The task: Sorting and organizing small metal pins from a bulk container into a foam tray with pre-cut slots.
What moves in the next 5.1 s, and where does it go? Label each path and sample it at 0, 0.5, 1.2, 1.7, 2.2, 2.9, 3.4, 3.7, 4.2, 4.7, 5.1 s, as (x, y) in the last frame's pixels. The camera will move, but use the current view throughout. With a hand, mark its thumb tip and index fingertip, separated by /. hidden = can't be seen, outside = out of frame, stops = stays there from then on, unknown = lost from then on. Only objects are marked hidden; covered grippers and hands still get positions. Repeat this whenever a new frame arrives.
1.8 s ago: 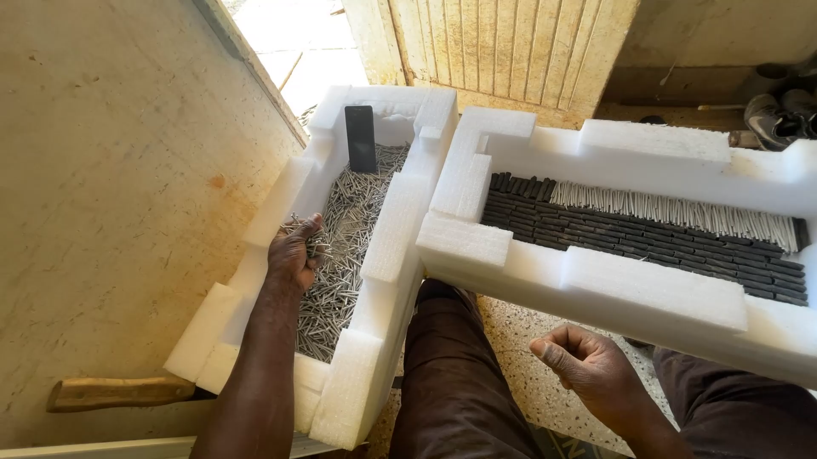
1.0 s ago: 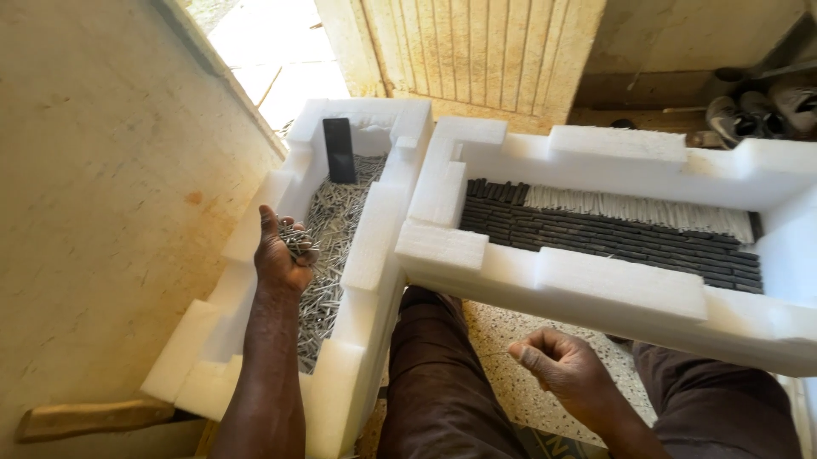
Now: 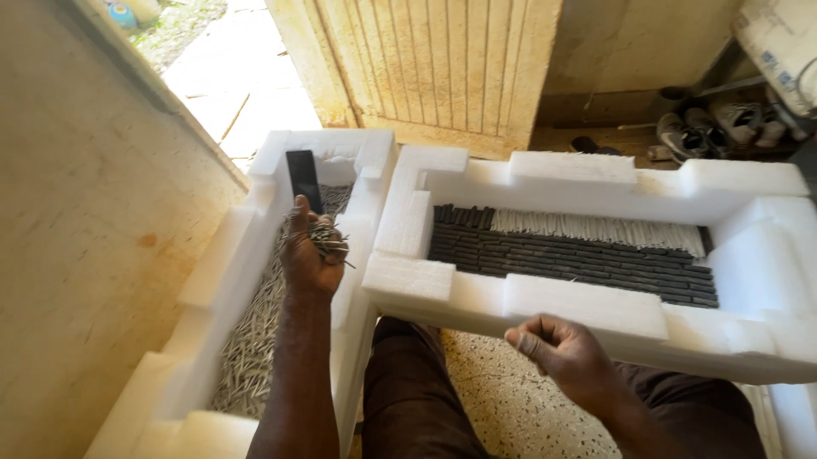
handful of metal pins: (325, 238) (475, 169) (488, 160) (499, 169) (499, 171) (497, 169) (498, 169) (503, 170) (498, 168) stops
thin metal pin: hidden hidden hidden hidden hidden (502, 182) (533, 162) (512, 170) (543, 214) (543, 211) (540, 205)
left hand: (297, 203)/(306, 219) (463, 126)/(466, 150) (489, 122)/(489, 141) (505, 128)/(496, 147) (509, 133)/(498, 152) (504, 133)/(492, 152) (504, 131)/(493, 150) (509, 134)/(498, 153) (505, 132)/(496, 151) stops
right hand: (520, 336)/(519, 353) (539, 174)/(539, 190) (523, 175)/(520, 184) (512, 179)/(520, 174) (510, 181)/(514, 180) (508, 187)/(516, 187) (540, 172)/(542, 176) (522, 175)/(523, 175) (549, 217)/(547, 217) (550, 212)/(555, 219) (541, 212)/(551, 222)

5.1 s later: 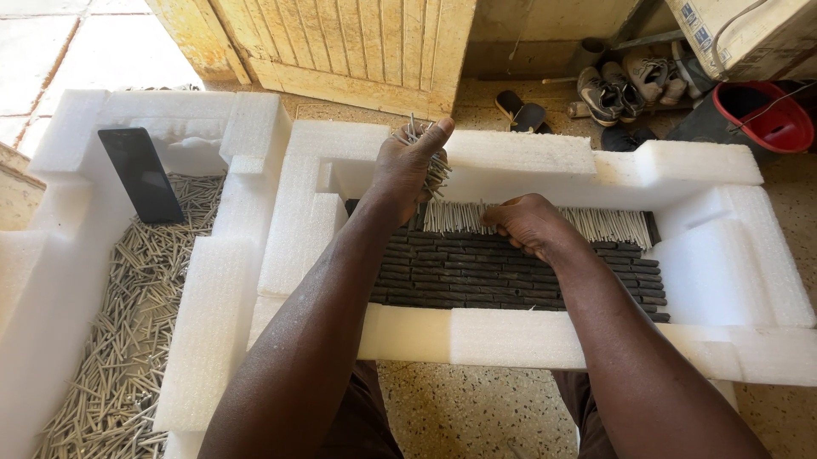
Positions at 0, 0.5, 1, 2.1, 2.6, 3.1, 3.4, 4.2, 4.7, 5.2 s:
thin metal pin: hidden hidden hidden (472, 184) (480, 217) (473, 216) hidden hidden hidden hidden
left hand: (446, 118)/(427, 138) (445, 117)/(428, 137) (459, 130)/(443, 149) (448, 127)/(430, 145) (450, 125)/(434, 145) (452, 124)/(437, 144) (458, 128)/(443, 147) (445, 120)/(430, 139) (450, 121)/(435, 140) (456, 124)/(441, 142)
right hand: (484, 218)/(496, 231) (478, 220)/(493, 221) (487, 184)/(485, 201) (496, 203)/(492, 212) (487, 217)/(496, 227) (485, 218)/(496, 228) (476, 179)/(480, 192) (487, 217)/(495, 227) (470, 228)/(479, 233) (472, 209)/(476, 211)

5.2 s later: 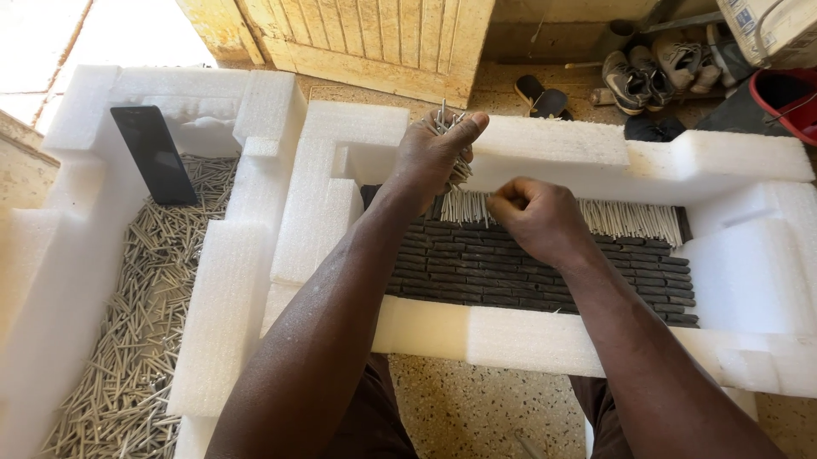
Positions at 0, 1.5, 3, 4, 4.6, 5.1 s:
handful of metal pins: (456, 159) (466, 172) (457, 167) (463, 182) stops
thin metal pin: hidden (473, 181) (489, 210) hidden hidden hidden
thin metal pin: hidden hidden hidden (471, 176) (483, 170) (500, 206)
left hand: (479, 112)/(462, 131) (499, 138)/(474, 152) (486, 119)/(465, 136) (490, 132)/(473, 161) (483, 125)/(469, 164) (477, 122)/(465, 160)
right hand: (491, 202)/(494, 204) (486, 180)/(496, 185) (491, 210)/(505, 213) (480, 181)/(489, 182) (510, 175)/(511, 176) (509, 207)/(511, 209)

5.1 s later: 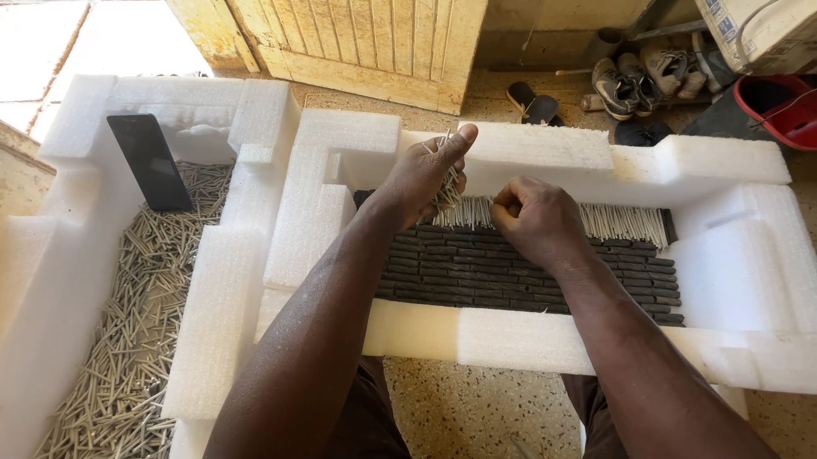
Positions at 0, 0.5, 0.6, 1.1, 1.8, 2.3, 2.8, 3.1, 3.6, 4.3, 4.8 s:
handful of metal pins: (447, 184) (448, 187) (448, 187) (450, 186) (459, 203) (462, 212) (446, 198) stops
thin metal pin: (490, 208) (475, 218) (476, 218) hidden hidden hidden hidden hidden hidden hidden hidden
thin metal pin: hidden hidden hidden hidden (480, 173) (484, 181) (496, 187) (478, 206) (463, 214) hidden hidden
thin metal pin: hidden hidden hidden hidden hidden hidden hidden hidden hidden (468, 171) (500, 160)
left hand: (464, 126)/(454, 164) (467, 128)/(455, 165) (467, 127)/(456, 164) (469, 125)/(462, 166) (468, 125)/(477, 198) (480, 138)/(478, 208) (472, 133)/(470, 189) (462, 129)/(464, 181) (463, 128)/(460, 179) (459, 125)/(467, 188) (464, 130)/(465, 187)
right hand: (499, 209)/(501, 211) (484, 222)/(487, 221) (484, 226)/(487, 225) (491, 195)/(493, 198) (492, 163)/(492, 162) (496, 172)/(490, 171) (516, 189)/(515, 185) (485, 203)/(482, 202) (472, 220)/(466, 215) (495, 163)/(490, 160) (526, 157)/(523, 159)

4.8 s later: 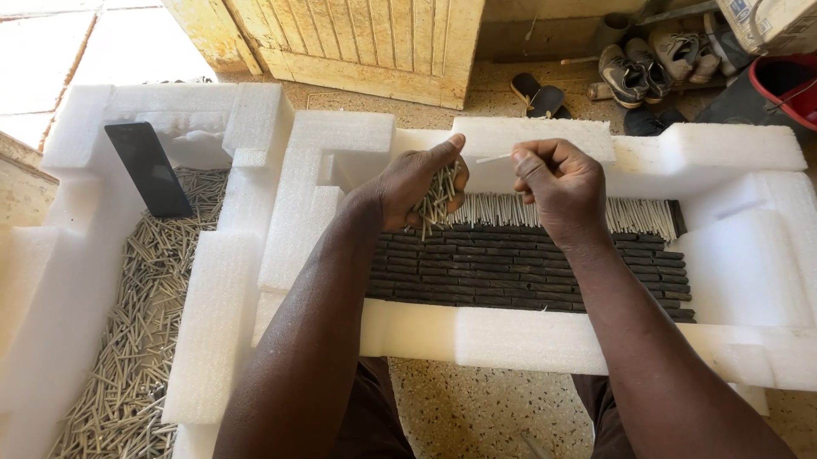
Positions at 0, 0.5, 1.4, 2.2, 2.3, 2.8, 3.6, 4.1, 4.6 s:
handful of metal pins: (437, 196) (422, 175) (432, 180) (442, 206) (442, 206) (422, 186) stops
thin metal pin: (494, 158) (451, 207) hidden hidden hidden hidden hidden hidden hidden
thin metal pin: hidden hidden hidden (458, 178) (461, 178) (467, 197) hidden hidden hidden
left hand: (455, 129)/(459, 187) (419, 106)/(437, 159) (433, 112)/(449, 168) (457, 134)/(459, 191) (457, 136)/(457, 196) (425, 122)/(435, 172) (420, 117)/(435, 163) stops
right hand: (521, 153)/(518, 156) (457, 212)/(458, 209) (469, 179)/(469, 175) (466, 173)/(471, 172) (471, 175)/(473, 178) (480, 202)/(479, 196) (432, 217)/(442, 215) (443, 201)/(453, 195) (425, 228)/(454, 221)

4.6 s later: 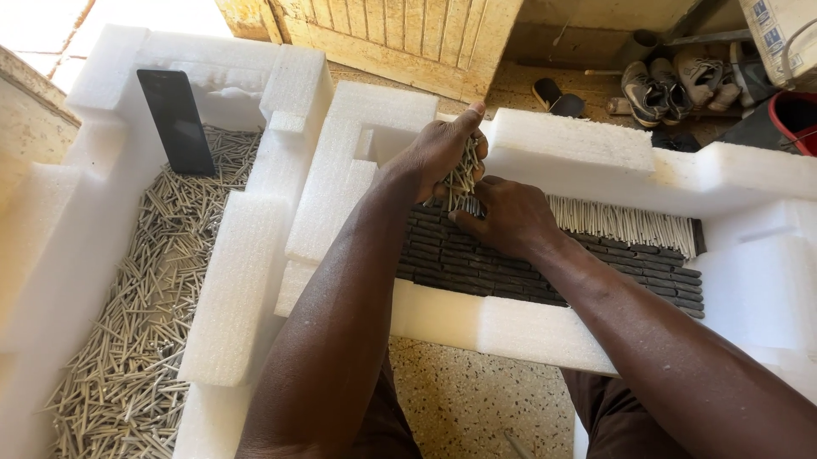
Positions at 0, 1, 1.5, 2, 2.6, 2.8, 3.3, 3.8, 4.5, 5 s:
thin metal pin: hidden hidden (481, 172) (496, 190) (473, 205) (470, 201) hidden hidden hidden hidden
left hand: (474, 104)/(478, 154) (478, 105)/(481, 156) (485, 110)/(483, 160) (481, 102)/(481, 156) (475, 99)/(475, 149) (479, 100)/(478, 148) (478, 101)/(477, 149) (480, 103)/(477, 150) (476, 99)/(478, 148) (489, 113)/(481, 160)
right hand: (456, 217)/(483, 215) (488, 181)/(499, 180) (488, 169)/(493, 178) (510, 201)/(507, 212) (480, 207)/(486, 216) (476, 205)/(483, 212) (476, 196)/(481, 191) (461, 213)/(483, 205) (496, 166)/(494, 166) (486, 170)/(491, 175)

